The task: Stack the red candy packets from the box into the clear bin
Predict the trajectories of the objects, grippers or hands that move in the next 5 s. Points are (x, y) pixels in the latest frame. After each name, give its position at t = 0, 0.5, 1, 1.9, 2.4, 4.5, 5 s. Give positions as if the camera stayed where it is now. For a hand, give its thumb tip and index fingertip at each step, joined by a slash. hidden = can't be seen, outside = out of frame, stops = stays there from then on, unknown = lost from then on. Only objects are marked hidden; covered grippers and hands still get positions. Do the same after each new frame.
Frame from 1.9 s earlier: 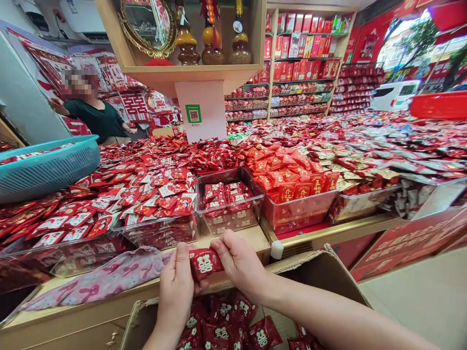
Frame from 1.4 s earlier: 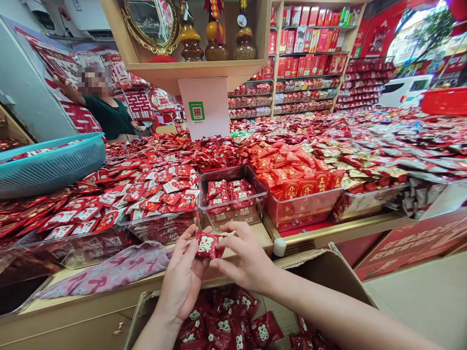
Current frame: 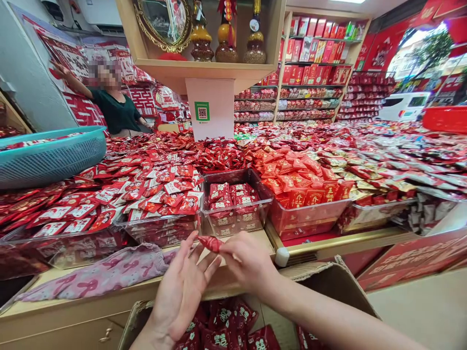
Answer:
red candy packet with white characters: (210, 243) (220, 268) (219, 254) (221, 250) (218, 242) (222, 254) (215, 247)
left hand: (194, 244)/(199, 228) (211, 251)/(204, 230) (218, 257)/(217, 235) (212, 251)/(216, 237) (210, 253)/(213, 241) (215, 259)/(213, 245) (208, 253)/(204, 239)
right hand: (223, 257)/(219, 257) (220, 260)/(221, 260) (230, 244)/(227, 251) (238, 237)/(233, 244) (238, 238)/(234, 236) unknown

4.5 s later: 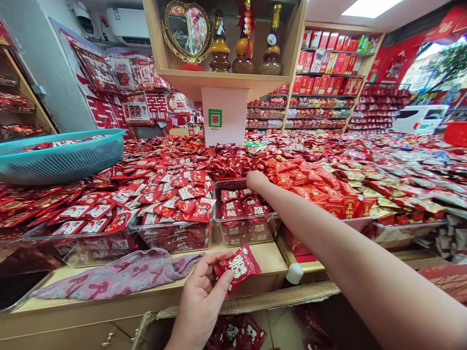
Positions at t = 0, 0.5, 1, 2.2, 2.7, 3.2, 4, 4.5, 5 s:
red candy packet with white characters: (238, 266) (231, 258) (233, 262) (236, 203) (227, 197) (228, 199) (218, 261) (220, 263) (218, 266)
left hand: (231, 271)/(228, 255) (224, 264)/(219, 249) (225, 263)/(216, 246) (211, 261)/(213, 254) (222, 267)/(219, 262) (227, 270)/(226, 267) (221, 262)/(207, 241) (230, 264)/(214, 247) (225, 265)/(221, 254)

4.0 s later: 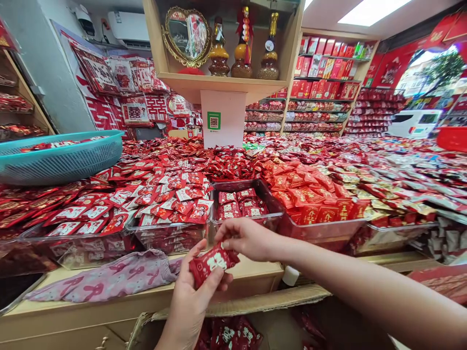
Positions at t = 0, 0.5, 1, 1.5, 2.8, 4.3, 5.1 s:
red candy packet with white characters: (215, 262) (216, 264) (214, 267) (201, 262) (234, 300) (226, 304) (229, 301)
red candy packet with white characters: hidden hidden hidden (210, 247) (233, 267) (230, 196) hidden
left hand: (217, 263)/(203, 242) (226, 265)/(210, 248) (221, 266)/(217, 255) (202, 264)/(214, 259) (229, 266)/(235, 262) (233, 274)/(237, 287) (236, 274)/(238, 286)
right hand: (225, 241)/(218, 240) (229, 198)/(229, 193) (220, 199)/(221, 194) (209, 276)/(213, 272) (242, 237)/(252, 255) (228, 190)/(233, 188) (240, 196)/(239, 192)

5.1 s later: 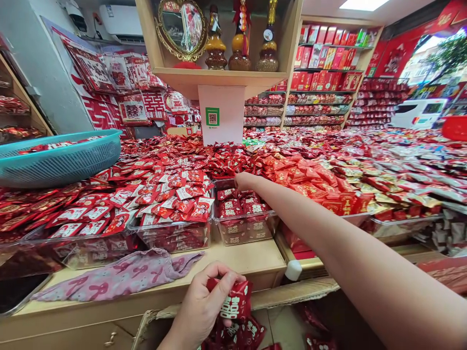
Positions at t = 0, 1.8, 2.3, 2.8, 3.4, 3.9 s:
red candy packet with white characters: (232, 299) (229, 274) (230, 276) (237, 252) (227, 200) (226, 197)
left hand: (238, 273)/(241, 283) (221, 256)/(227, 250) (220, 258)/(218, 245) (213, 257)/(215, 244) (228, 266)/(230, 258) (232, 270)/(235, 264)
right hand: (240, 193)/(239, 189) (231, 247)/(232, 251) (236, 294)/(228, 264) (244, 264)/(233, 240) (229, 209)/(228, 195) (230, 202)/(229, 191)

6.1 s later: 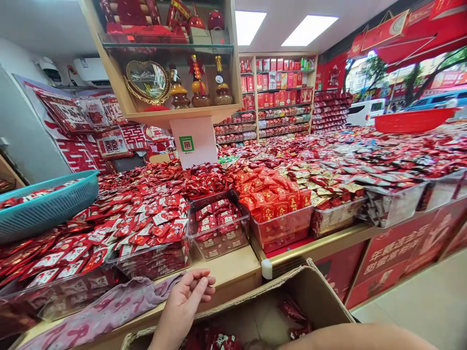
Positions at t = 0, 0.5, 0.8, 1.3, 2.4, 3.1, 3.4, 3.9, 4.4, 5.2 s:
red candy packet with white characters: hidden hidden (216, 259) (218, 254) (227, 260) (212, 252) (214, 254) (211, 223) (206, 214) hidden
left hand: (207, 277)/(210, 274) (198, 264)/(207, 266) (209, 243)/(216, 253) (208, 244)/(211, 259) (228, 260)/(217, 242) (213, 252)/(215, 242) (213, 252)/(212, 246) (198, 252)/(206, 249) (216, 260)/(218, 257) (218, 261)/(219, 261)

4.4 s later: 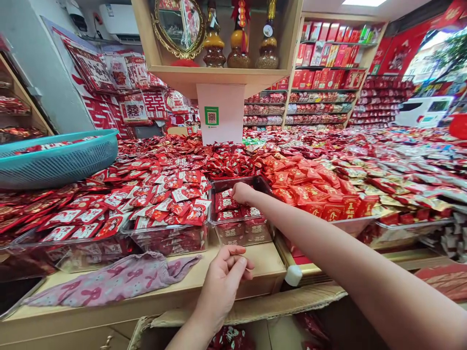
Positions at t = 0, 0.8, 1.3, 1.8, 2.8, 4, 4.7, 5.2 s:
red candy packet with white characters: hidden hidden hidden hidden (250, 278) (252, 272) (245, 263) (245, 265)
left hand: (246, 257)/(246, 254) (247, 259)/(248, 258) (251, 260)/(251, 258) (242, 252)/(245, 253) (242, 251)/(244, 264) (243, 252)/(247, 256) (244, 249)/(237, 239) (240, 249)/(230, 233)
right hand: (235, 201)/(231, 200) (232, 210)/(230, 213) unknown

